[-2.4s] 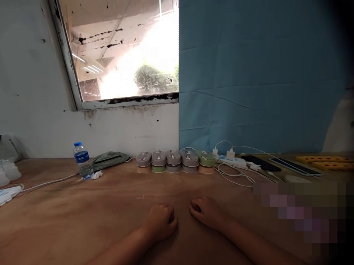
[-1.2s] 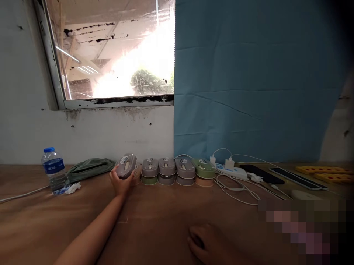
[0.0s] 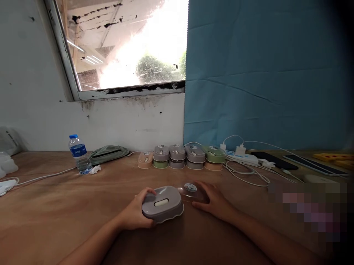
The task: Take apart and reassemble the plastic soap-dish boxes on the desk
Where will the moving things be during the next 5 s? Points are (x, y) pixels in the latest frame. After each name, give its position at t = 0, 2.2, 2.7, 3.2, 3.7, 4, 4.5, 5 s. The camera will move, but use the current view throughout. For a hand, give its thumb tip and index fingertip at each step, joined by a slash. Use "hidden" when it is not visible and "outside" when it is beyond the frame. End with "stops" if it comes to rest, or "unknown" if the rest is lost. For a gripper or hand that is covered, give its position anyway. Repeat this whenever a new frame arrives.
clear soap-dish lid with sticker: (192, 192) (189, 188) (120, 175) (109, 181) stops
grey slotted soap-dish shell: (163, 204) (124, 161) stops
cream soap-dish base: hidden (206, 217) (203, 221) (203, 223) (203, 221) (199, 210) (204, 186) (195, 181)
clear soap-dish lid with sticker: (145, 158) (145, 158) (145, 158) (145, 158) (147, 156) (146, 156) (175, 185) (197, 205)
peach slotted soap-dish shell: (145, 160) (145, 160) (145, 160) (145, 160) (147, 158) (146, 158) (178, 187) (204, 195)
left hand: (151, 223)/(155, 196) (190, 205)/(195, 182) (115, 165)/(121, 175) (101, 173)/(101, 182) (148, 164)/(141, 153) (151, 162)/(140, 154) (184, 206)/(169, 181) (191, 202)/(192, 198)
right hand: (195, 203)/(194, 181) (211, 208)/(202, 202) (206, 202)/(202, 203) (206, 202)/(201, 203) (206, 202)/(204, 204) (208, 196)/(205, 195) (215, 182)/(217, 183) (217, 179)/(213, 184)

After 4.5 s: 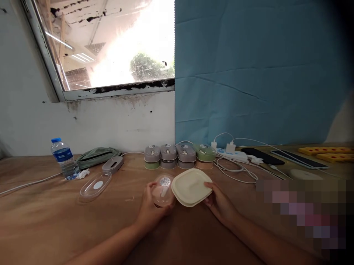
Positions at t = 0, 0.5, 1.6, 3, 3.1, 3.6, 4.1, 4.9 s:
cream soap-dish base: (192, 187) (182, 183) (129, 164) stops
clear soap-dish lid with sticker: (163, 188) (182, 209) (181, 194) (122, 181) (105, 174) (96, 183) stops
peach slotted soap-dish shell: (163, 191) (182, 202) (182, 202) (182, 231) (181, 230) (181, 228) (181, 228) (176, 204)
cream soap-dish base: hidden hidden (181, 195) (183, 222) (183, 221) (183, 221) (183, 222) (183, 217)
left hand: (172, 209)/(158, 183) (176, 206)/(178, 201) (167, 193)/(169, 177) (120, 198)/(124, 197) (106, 188)/(110, 186) (98, 191)/(101, 189) (130, 205)/(130, 187) (177, 215)/(180, 209)
right hand: (203, 182)/(205, 183) (203, 180)/(200, 185) (200, 188)/(199, 182) (189, 218)/(182, 203) (189, 218)/(182, 204) (188, 215)/(182, 204) (190, 220)/(180, 195) (191, 196)/(186, 182)

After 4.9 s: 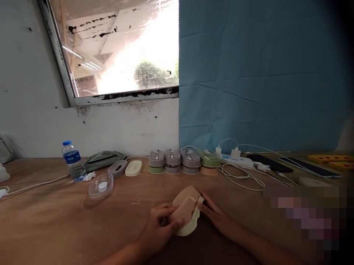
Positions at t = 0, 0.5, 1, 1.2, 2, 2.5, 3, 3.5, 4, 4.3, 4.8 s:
peach slotted soap-dish shell: (184, 208) (122, 156) (120, 163) stops
cream soap-dish base: (190, 223) (184, 214) (185, 209) (185, 209) (184, 210) (185, 216) (184, 216) (157, 188) (134, 163) stops
left hand: (184, 220)/(186, 214) (126, 161)/(123, 158) (120, 168)/(121, 164) (118, 170)/(119, 165) (119, 167)/(112, 158) (109, 186)/(98, 170) (147, 201)/(148, 187) (155, 205)/(160, 200) (134, 171)/(137, 169) (133, 171)/(136, 169) (162, 166)/(148, 155)
right hand: (198, 201)/(192, 187) (199, 214)/(188, 192) (202, 216)/(188, 195) (201, 215)/(189, 195) (200, 215)/(187, 195) (198, 215)/(187, 196) (198, 214)/(187, 194) (198, 202)/(197, 185) (198, 204)/(196, 193) (198, 202)/(195, 194) (199, 200)/(195, 194)

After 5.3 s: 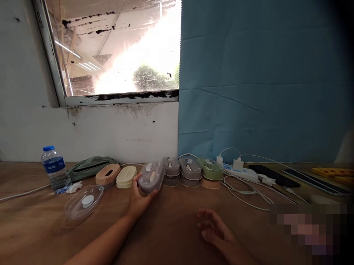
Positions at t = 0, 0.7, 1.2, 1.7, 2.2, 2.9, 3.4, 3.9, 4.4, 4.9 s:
clear soap-dish lid with sticker: (151, 175) (177, 231) (178, 255) (79, 191) (87, 200) stops
grey slotted soap-dish shell: (151, 178) (176, 246) (174, 245) (174, 245) (174, 245) (174, 245) (174, 246) outside (140, 185) (110, 169)
cream soap-dish base: hidden (175, 241) (174, 241) (174, 241) (174, 241) (174, 241) (173, 240) outside outside outside
left hand: (155, 189)/(142, 174) outside/(153, 213) outside (87, 208)/(91, 202) (88, 210)/(88, 204) (96, 222)/(96, 200) outside/(169, 255) outside (132, 199)/(134, 190) (111, 173)/(110, 169)
right hand: (202, 228)/(199, 213) (202, 237)/(193, 211) (197, 226)/outside (198, 229)/(201, 246) (197, 230)/(201, 247) (199, 241)/(200, 253) (204, 257)/(198, 248) (207, 258)/outside outside outside

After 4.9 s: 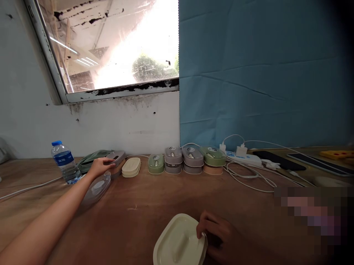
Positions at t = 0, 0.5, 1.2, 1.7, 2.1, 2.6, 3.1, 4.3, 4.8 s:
cream soap-dish base: (180, 244) (180, 244) (182, 242) (133, 160) (132, 162) stops
clear soap-dish lid with sticker: (156, 161) (156, 161) (156, 161) (156, 161) (156, 161) (158, 160) (156, 178) (132, 194) (94, 188)
green slotted soap-dish shell: (156, 164) (156, 164) (156, 164) (156, 164) (156, 164) (158, 162) (156, 181) (161, 200) (161, 200)
left hand: (116, 164)/(115, 161) (115, 166)/(114, 163) outside (132, 165)/(132, 168) unknown
right hand: (211, 239)/(199, 240) (212, 240)/(200, 239) (206, 233)/(191, 223) (206, 227)/(196, 225) (206, 227)/(197, 226) (206, 227)/(197, 227) (206, 226)/(197, 225) (205, 232)/(198, 237) (204, 233)/(198, 238)

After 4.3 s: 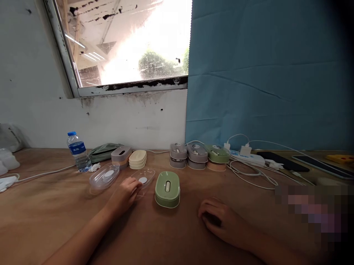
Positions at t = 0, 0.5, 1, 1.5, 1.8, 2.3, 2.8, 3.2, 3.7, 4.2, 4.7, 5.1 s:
clear soap-dish lid with sticker: (142, 181) (107, 174) stops
green slotted soap-dish shell: (168, 189) (168, 189) (168, 189) (168, 188) (167, 189) (182, 204) (183, 204) (170, 184) (158, 178) (147, 183) (129, 180) (129, 178)
cream soap-dish base: (168, 187) (168, 187) (168, 187) (168, 186) (167, 187) (182, 201) (183, 200) (192, 210) (195, 206) stops
left hand: (140, 187)/(144, 188) (107, 170)/(109, 170) (107, 178)/(108, 179) (164, 208)/(169, 189) (166, 208)/(170, 194) (172, 225)/(179, 206) (173, 230)/(180, 210) (163, 200)/(164, 191) (157, 197)/(161, 189) (145, 197)/(153, 191) (123, 194)/(133, 185) (120, 191)/(131, 183)
right hand: (208, 218)/(202, 221) (206, 218)/(201, 222) (207, 219)/(201, 223) (208, 219)/(202, 222) (209, 219)/(201, 222) (192, 212)/(190, 215) (197, 210)/(193, 208) (202, 202)/(200, 204) (201, 204)/(196, 194) (201, 205)/(196, 196) (203, 204)/(201, 200) (203, 205)/(200, 200)

